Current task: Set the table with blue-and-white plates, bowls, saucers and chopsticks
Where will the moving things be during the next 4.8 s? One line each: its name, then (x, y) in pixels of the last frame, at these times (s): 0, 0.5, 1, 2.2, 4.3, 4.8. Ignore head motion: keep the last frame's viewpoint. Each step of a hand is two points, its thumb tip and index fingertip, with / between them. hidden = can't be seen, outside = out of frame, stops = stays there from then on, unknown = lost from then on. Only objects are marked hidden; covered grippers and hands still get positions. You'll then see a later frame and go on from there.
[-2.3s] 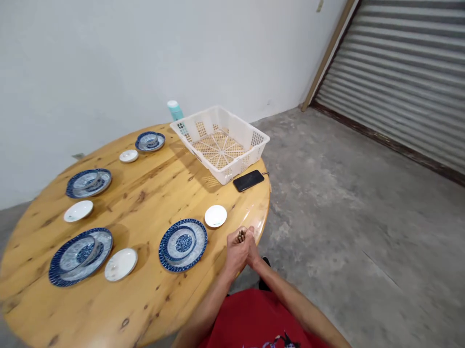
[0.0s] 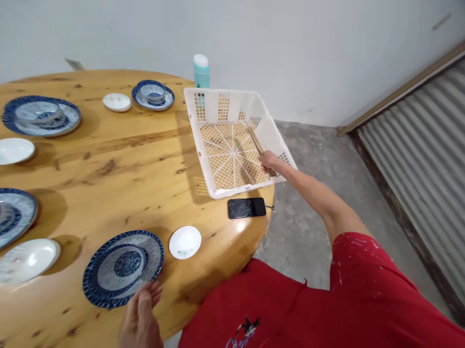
bundle of wooden chopsticks: (261, 151) (260, 156) (259, 160) stops
left hand: (146, 290)/(152, 285) (168, 279)/(171, 279) (167, 278)/(170, 277) (166, 278)/(168, 277) (166, 281)/(169, 280) (165, 282)/(168, 281)

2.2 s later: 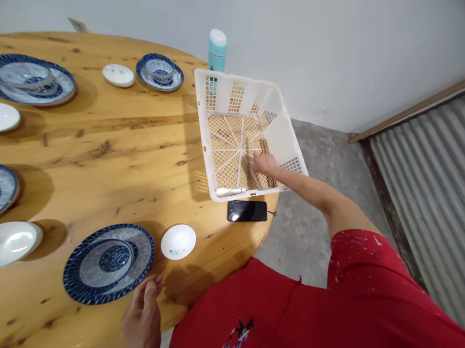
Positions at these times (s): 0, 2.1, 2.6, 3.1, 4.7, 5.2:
left hand: (155, 281)/(157, 278) (155, 282)/(158, 279) (153, 283)/(156, 280) (153, 311)/(161, 304) outside unknown
right hand: (253, 162)/(257, 158) (267, 161)/(268, 159) (272, 158)/(273, 156) unknown

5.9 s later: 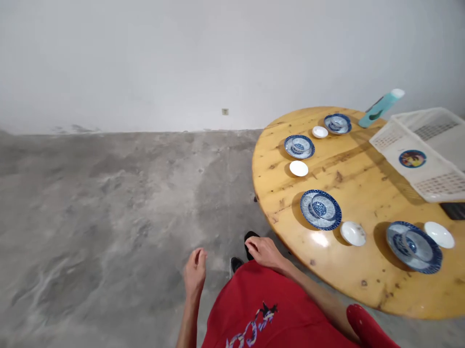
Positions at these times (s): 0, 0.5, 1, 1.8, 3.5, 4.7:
blue-and-white bowl: (337, 123) (337, 123) (337, 123) (337, 123) hidden (300, 144)
right hand: (249, 244)/(246, 246) (226, 170)/(225, 173) (220, 140)/(219, 144) (253, 119)/(251, 121) (301, 119)/(300, 125) (296, 146)/(296, 154)

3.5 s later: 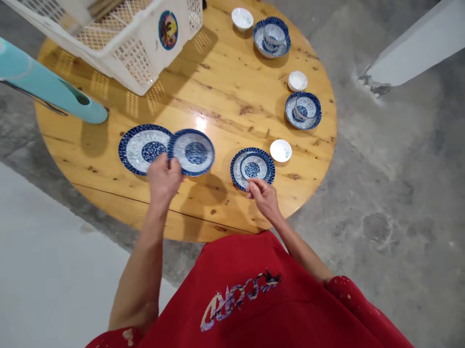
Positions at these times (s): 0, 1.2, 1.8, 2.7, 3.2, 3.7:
blue-and-white bowl: hidden (251, 168) (268, 198) (353, 236) (362, 198) (349, 131)
right hand: (251, 185)/(247, 184) (266, 168)/(267, 162) (282, 203)/(276, 207) (367, 240)/(356, 241) (373, 198)/(365, 203) (365, 126)/(358, 134)

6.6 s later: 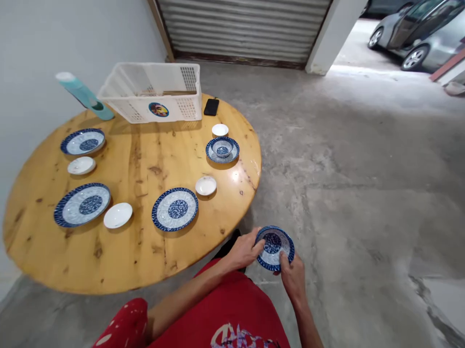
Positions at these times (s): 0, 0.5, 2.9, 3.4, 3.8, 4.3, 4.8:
blue-and-white bowl: (274, 247) (257, 173) (231, 140) (258, 139) (264, 121) (263, 96) (230, 68)
left hand: (264, 241)/(265, 232) (246, 172)/(247, 173) (227, 142)/(218, 146) (251, 139)/(244, 144) (258, 118)/(252, 122) (258, 92)/(251, 102) (227, 63)/(224, 73)
right hand: (281, 250)/(278, 251) (262, 173)/(263, 178) (238, 136)/(228, 136) (264, 137)/(256, 137) (269, 120)/(261, 121) (265, 94)/(258, 99) (233, 69)/(228, 77)

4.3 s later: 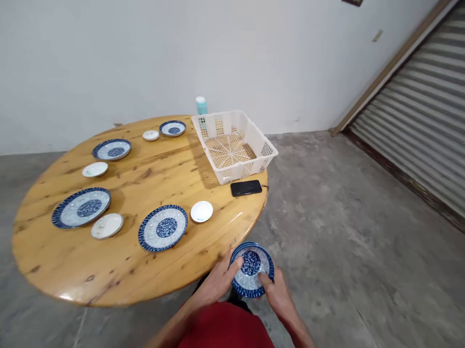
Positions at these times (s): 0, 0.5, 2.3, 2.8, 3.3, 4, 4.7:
blue-and-white bowl: (251, 269) (247, 195) (210, 134) (209, 133) (209, 133) (209, 133) hidden
left hand: (241, 258)/(241, 246) (233, 189)/(240, 190) (209, 135)/(209, 136) (207, 132)/(207, 136) (207, 125)/(208, 127) (132, 245)/(139, 244) outside
right hand: (260, 273)/(256, 258) (252, 199)/(249, 197) (215, 139)/(213, 138) (211, 136)/(211, 137) (222, 131)/(224, 132) (237, 161)/(236, 163) (109, 342)/(114, 342)

